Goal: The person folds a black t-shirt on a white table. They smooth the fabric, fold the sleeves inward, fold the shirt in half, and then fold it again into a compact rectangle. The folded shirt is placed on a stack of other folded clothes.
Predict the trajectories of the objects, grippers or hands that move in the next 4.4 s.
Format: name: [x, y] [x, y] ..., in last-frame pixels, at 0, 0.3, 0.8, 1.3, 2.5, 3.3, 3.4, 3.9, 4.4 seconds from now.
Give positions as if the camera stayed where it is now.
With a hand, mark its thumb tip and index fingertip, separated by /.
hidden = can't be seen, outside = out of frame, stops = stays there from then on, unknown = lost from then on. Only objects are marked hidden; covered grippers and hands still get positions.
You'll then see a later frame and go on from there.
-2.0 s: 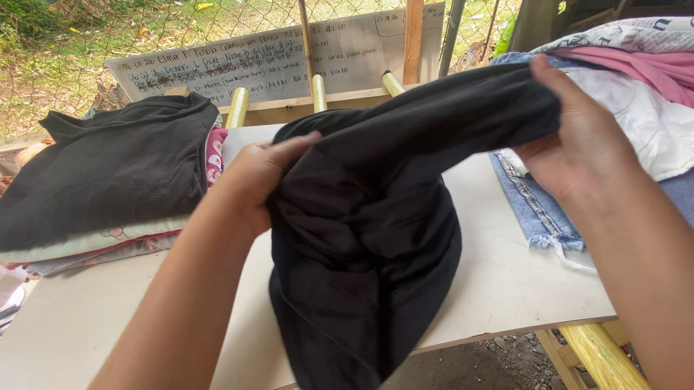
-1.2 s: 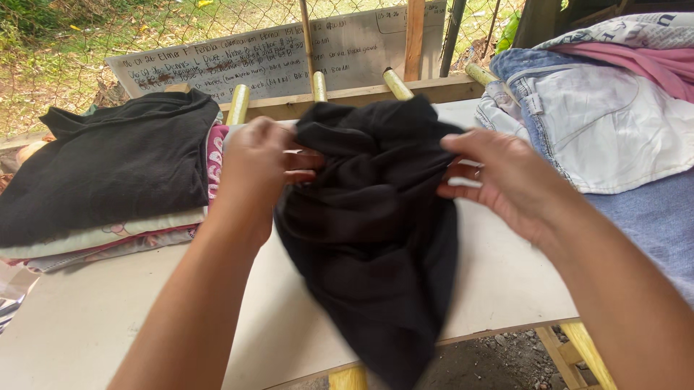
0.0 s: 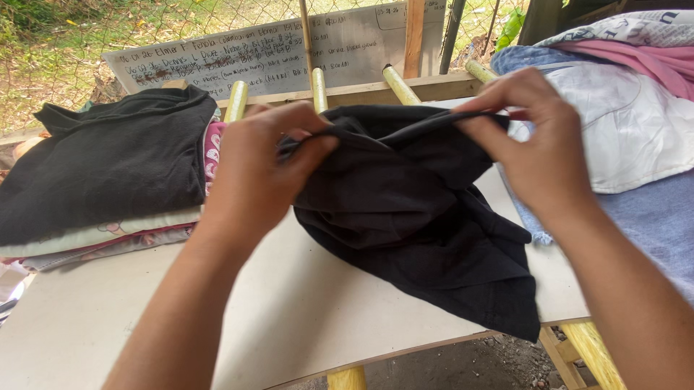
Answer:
black t-shirt: [412, 206] [400, 195] [392, 217] [414, 223] [389, 211] [399, 230] [396, 233] [393, 251] [389, 217]
left hand: [331, 142]/[323, 130] [263, 173]/[267, 163] [358, 175]/[355, 165] [385, 169]/[365, 163] [242, 100]/[252, 105] [314, 132]/[298, 134] [314, 130]/[295, 136] [344, 145]/[336, 137] [278, 134]/[305, 123]
right hand: [464, 127]/[465, 117] [517, 143]/[514, 130] [406, 187]/[406, 173] [455, 131]/[455, 121] [474, 66]/[452, 78] [424, 117]/[451, 79] [419, 113]/[433, 94] [384, 213]/[377, 203] [427, 138]/[420, 136]

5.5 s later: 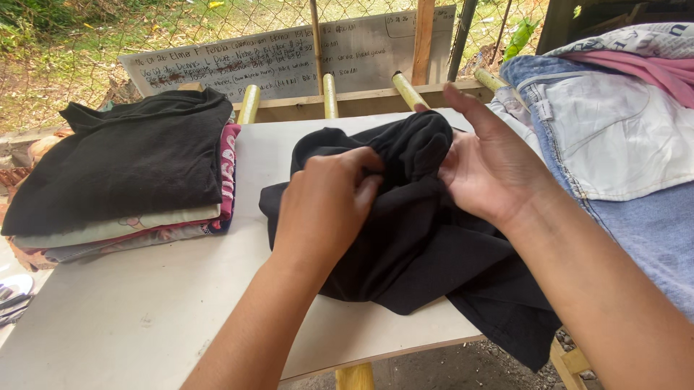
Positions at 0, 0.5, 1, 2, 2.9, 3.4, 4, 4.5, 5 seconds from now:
black t-shirt: [412, 227] [404, 223] [384, 226] [398, 216] [401, 226] [336, 201] [351, 201] [353, 206] [345, 134]
left hand: [380, 173]/[376, 168] [332, 153]/[314, 138] [314, 100]/[327, 115] [287, 103]/[270, 109] [342, 169]/[336, 133] [192, 84]/[211, 79] [242, 105]/[193, 57] [252, 110]/[248, 92] outside
right hand: [447, 101]/[422, 114] [429, 130]/[424, 99] [379, 154]/[374, 133] [424, 136]/[437, 141] [427, 115]/[426, 89] [492, 160]/[484, 162] [475, 170]/[505, 134] [455, 213]/[457, 207] [576, 26]/[553, 35]

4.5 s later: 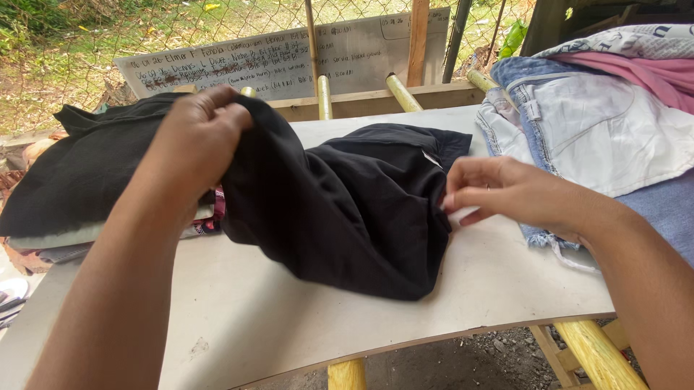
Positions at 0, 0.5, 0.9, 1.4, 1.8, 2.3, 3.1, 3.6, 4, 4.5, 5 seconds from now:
black t-shirt: [347, 206] [337, 136] [379, 186] [387, 205] [361, 178] [357, 160] [390, 187] [411, 180] [418, 150] [438, 107] [477, 151]
left hand: [244, 113]/[240, 95] outside [288, 129]/[273, 119] [332, 255]/[317, 201] [218, 131]/[221, 110] [137, 91]/[138, 86] [295, 250]/[289, 213] [284, 174]/[272, 170] [264, 146]/[257, 122] [266, 8]/[261, 16] [347, 99]/[352, 102]
right hand: [445, 212]/[449, 206] [557, 28]/[536, 37] [472, 143]/[478, 148] [470, 257]/[495, 270] [500, 159]/[499, 156] [625, 66]/[621, 59] [556, 95]/[544, 92] [606, 84]/[587, 77] [584, 76]/[587, 60] [627, 37]/[635, 9] [686, 113]/[674, 105]

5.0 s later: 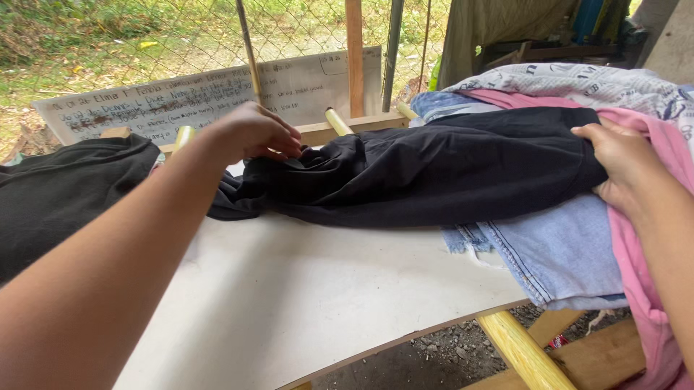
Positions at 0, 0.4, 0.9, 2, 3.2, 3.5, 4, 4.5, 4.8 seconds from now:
black t-shirt: [418, 173] [427, 178] [429, 174] [413, 204] [382, 239] [368, 243] [353, 283] [352, 289] [358, 271]
left hand: [291, 134]/[297, 135] [333, 136]/[338, 126] [291, 129]/[297, 109] [308, 161]/[303, 152] [243, 231]/[226, 230] [188, 193]/[175, 176] [173, 165]/[174, 162] [213, 188]/[227, 178] [199, 172]/[212, 156]
right hand: [576, 131]/[568, 124] [572, 136]/[563, 117] [607, 128]/[599, 103] [630, 157]/[647, 150] [542, 183]/[558, 176] [494, 183]/[502, 178] [467, 136]/[468, 128] [417, 184]/[417, 166] [417, 108]/[431, 114]

